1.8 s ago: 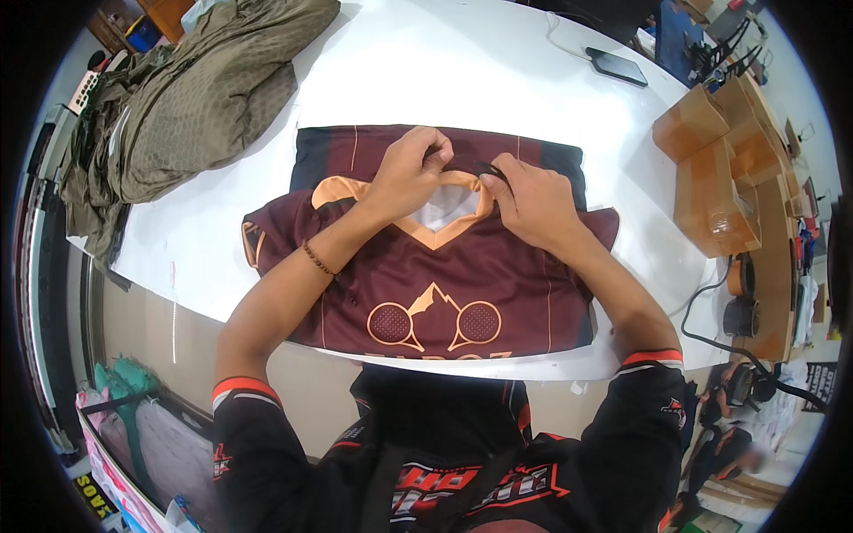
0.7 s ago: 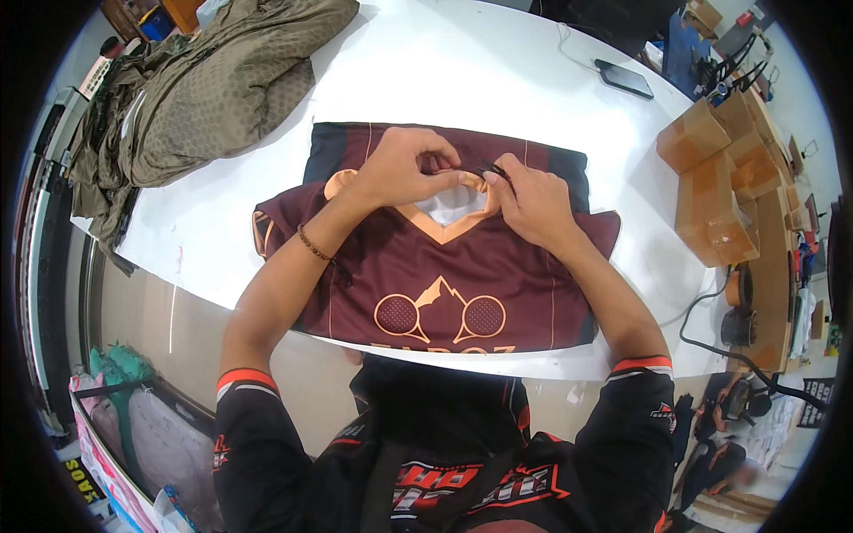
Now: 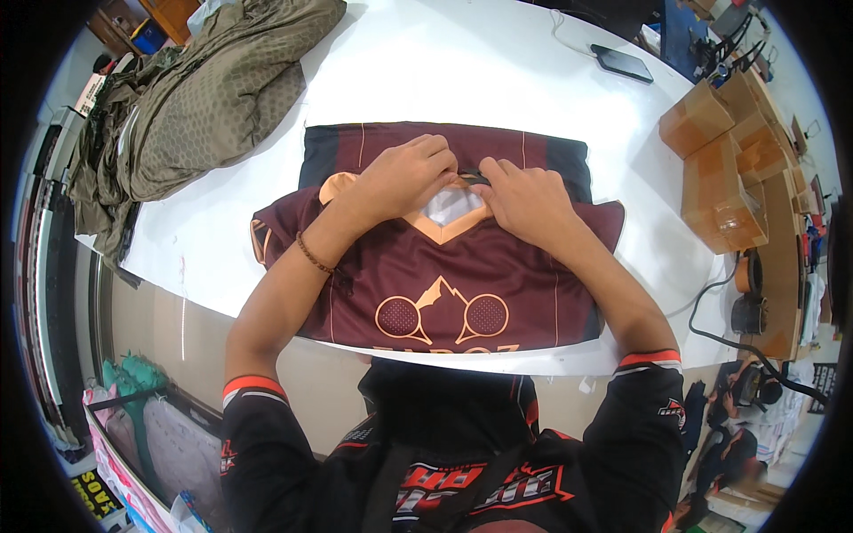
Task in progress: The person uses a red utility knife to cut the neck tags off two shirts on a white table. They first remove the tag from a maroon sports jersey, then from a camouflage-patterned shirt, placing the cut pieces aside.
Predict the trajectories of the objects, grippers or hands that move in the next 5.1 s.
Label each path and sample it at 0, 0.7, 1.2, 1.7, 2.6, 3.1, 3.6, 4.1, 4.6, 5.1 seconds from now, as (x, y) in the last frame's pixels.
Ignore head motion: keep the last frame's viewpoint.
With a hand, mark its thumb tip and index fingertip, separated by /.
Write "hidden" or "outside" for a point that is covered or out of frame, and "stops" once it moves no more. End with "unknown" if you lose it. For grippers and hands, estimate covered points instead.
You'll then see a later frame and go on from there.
red thread snips: (480, 180) (479, 174) (478, 171) (497, 155) (627, 131) (618, 169) (504, 182) (528, 165) (533, 163) (540, 163)
left hand: (453, 178)/(450, 170) (452, 180)/(445, 171) (450, 160)/(445, 152) (396, 107)/(393, 87) (334, 79)/(329, 57) (414, 171)/(417, 155) (396, 175)/(400, 168) (401, 173)/(404, 163) (397, 157)/(386, 167) (354, 106)/(367, 97)
right hand: (480, 188)/(495, 176) (479, 185)/(496, 174) (476, 183)/(493, 171) (489, 162)/(504, 158) (605, 132)/(602, 147) (603, 203)/(606, 193) (479, 192)/(499, 172) (510, 162)/(508, 161) (524, 168)/(519, 168) (513, 175)/(509, 171)

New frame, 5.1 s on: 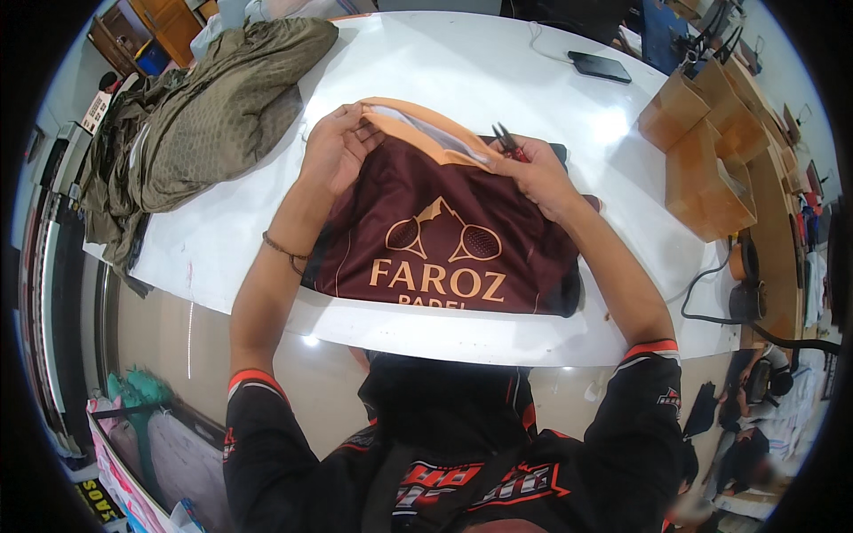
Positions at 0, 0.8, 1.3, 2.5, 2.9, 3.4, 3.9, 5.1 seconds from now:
red thread snips: (513, 148) (525, 142) (515, 149) (498, 172) (501, 176) (467, 172) (453, 174) (517, 180)
left hand: (360, 111)/(370, 104) (419, 160)/(428, 135) (433, 147)/(445, 159) (445, 170)/(447, 144) (457, 182)/(460, 170) (433, 154)/(428, 151) (439, 157)/(434, 155) (361, 124)/(382, 125)
right hand: (491, 159)/(488, 157) (494, 159)/(496, 144) (487, 158)/(488, 163) (467, 178)/(461, 178) (469, 181)/(464, 180) (459, 177)/(461, 170) (452, 183)/(456, 175) (509, 184)/(513, 168)

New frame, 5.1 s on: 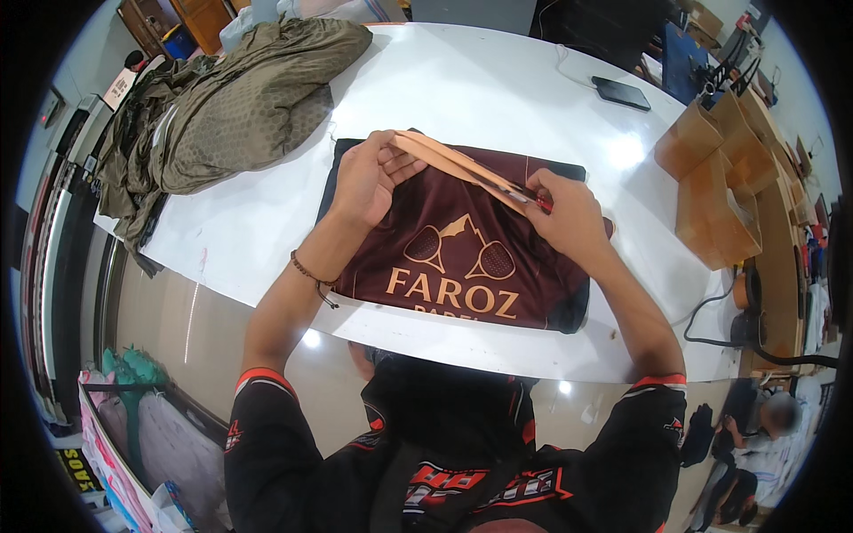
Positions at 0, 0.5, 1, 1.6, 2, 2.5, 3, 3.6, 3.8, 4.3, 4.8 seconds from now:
maroon sports jersey: (460, 229) (458, 234) (460, 239) (472, 246) (460, 246) (461, 243) (460, 249) (461, 241) (454, 242) (448, 239) (444, 235)
red thread snips: (538, 201) (578, 170) (564, 183) (547, 185) (543, 187) (521, 205) (497, 223) (538, 211) (564, 184) (541, 200) (548, 242)
left hand: (388, 132)/(409, 135) (401, 142)/(417, 146) (404, 144)/(414, 155) (467, 213)/(468, 205) (465, 209)/(462, 191) (464, 201)/(464, 198) (471, 197)/(471, 196) (333, 107)/(337, 101) (237, 131)/(224, 125) (351, 129)/(359, 115) (377, 143)/(375, 140)
right hand: (531, 204)/(535, 189) (562, 185)/(561, 178) (555, 193)/(543, 186) (526, 193)/(521, 191) (529, 189)/(524, 189) (515, 207)/(517, 188) (477, 229)/(486, 213) (506, 202)/(520, 187) (532, 173)/(538, 171) (511, 209)/(521, 180) (536, 268)/(552, 254)

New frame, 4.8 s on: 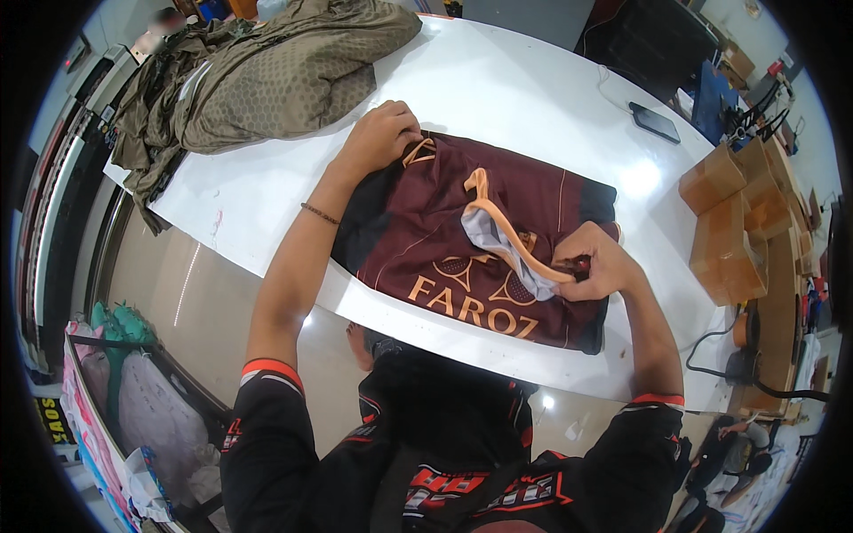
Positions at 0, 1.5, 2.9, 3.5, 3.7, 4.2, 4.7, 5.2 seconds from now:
maroon sports jersey: (473, 240) (471, 239) (527, 210) (574, 208) (575, 210) (520, 195) stops
red thread snips: (576, 264) (578, 219) (709, 197) (533, 226) (533, 225) (542, 222) (545, 205) (547, 187)
left hand: (414, 133)/(412, 130) (470, 180)/(496, 165) (455, 158)/(460, 127) (488, 215)/(506, 185) (491, 222)/(499, 203) (501, 223)/(485, 220) (495, 216)/(493, 223) (497, 216)/(500, 218)
right hand: (561, 289)/(578, 277) (549, 226)/(553, 222) (690, 176)/(680, 183) (504, 215)/(503, 182) (508, 216)/(512, 202) (520, 217)/(527, 203) (514, 220)/(514, 204) (547, 179)/(534, 211)

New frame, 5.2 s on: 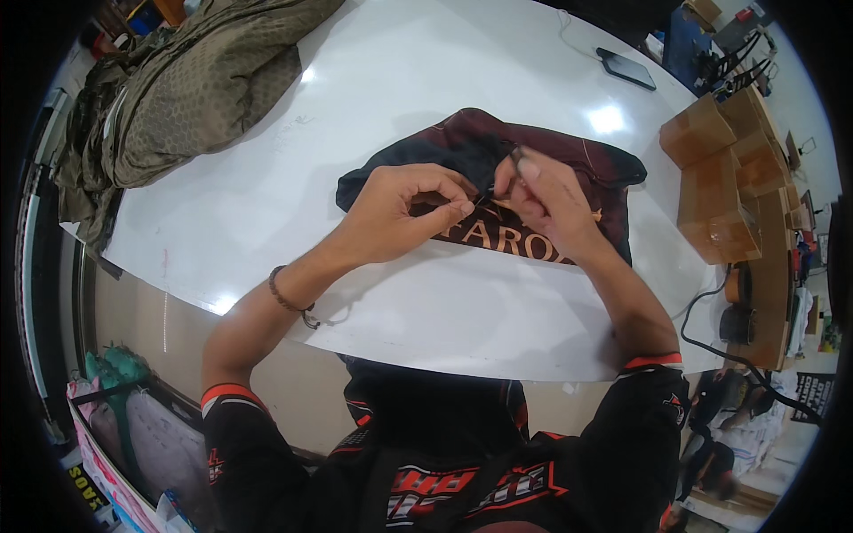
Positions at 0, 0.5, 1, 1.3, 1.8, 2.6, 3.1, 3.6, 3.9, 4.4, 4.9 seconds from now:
maroon sports jersey: (490, 180) (500, 176) (501, 177) (500, 175) (499, 177) (481, 191) (519, 171) (527, 168) (539, 170) (537, 173) (532, 172)
red thread snips: (520, 167) (496, 210) (489, 216) (496, 209) (495, 215) (498, 188) (500, 188) (497, 199) (495, 205) (489, 213) (486, 208)
left hand: (462, 207)/(466, 207) (460, 216)/(462, 218) (468, 224)/(464, 221) (465, 225)/(461, 219) (461, 236)/(460, 227) (319, 100)/(313, 93) (438, 181)/(424, 175) (416, 153)/(408, 155) (422, 170)/(421, 161) (434, 209)/(441, 176) (430, 206)/(436, 191)
right hand: (520, 158)/(506, 196) (492, 188)/(500, 241) (487, 193)/(500, 245) (497, 193)/(509, 245) (487, 190)/(506, 237) (473, 196)/(456, 172) (463, 187)/(466, 165) (466, 198)/(464, 188) (473, 197)/(476, 188) (483, 205)/(475, 196) (476, 209)/(470, 195)

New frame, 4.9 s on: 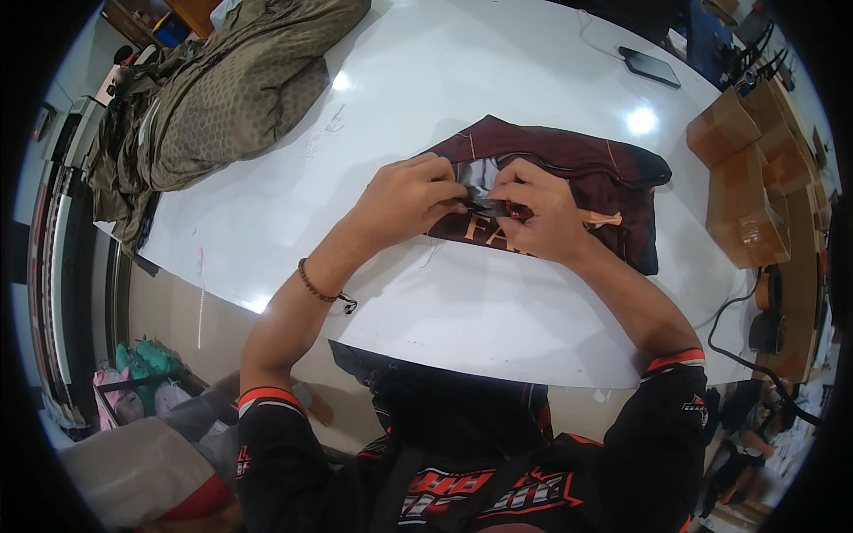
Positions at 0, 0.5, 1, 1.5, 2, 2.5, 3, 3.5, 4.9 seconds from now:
maroon sports jersey: (553, 173) (555, 175) (535, 187) (534, 191) (531, 192) (534, 193) (569, 206) (529, 202) (528, 192)
red thread snips: (509, 211) (505, 206) (524, 222) (505, 255) (500, 246) (487, 251) (528, 209) (563, 173) (651, 162)
left hand: (455, 209)/(460, 194) (454, 219)/(457, 206) (451, 229)/(451, 219) (453, 228)/(451, 218) (455, 228)/(455, 220) (368, 143)/(373, 123) (426, 174)/(425, 166) (442, 166)/(440, 172) (381, 131)/(382, 87)
right hand: (500, 211)/(493, 197) (494, 213)/(489, 192) (511, 188)/(511, 242) (489, 219)/(490, 258) (490, 206)/(489, 246) (474, 205)/(473, 250) (462, 217)/(461, 231) (538, 172)/(538, 142) (643, 170)/(643, 155)

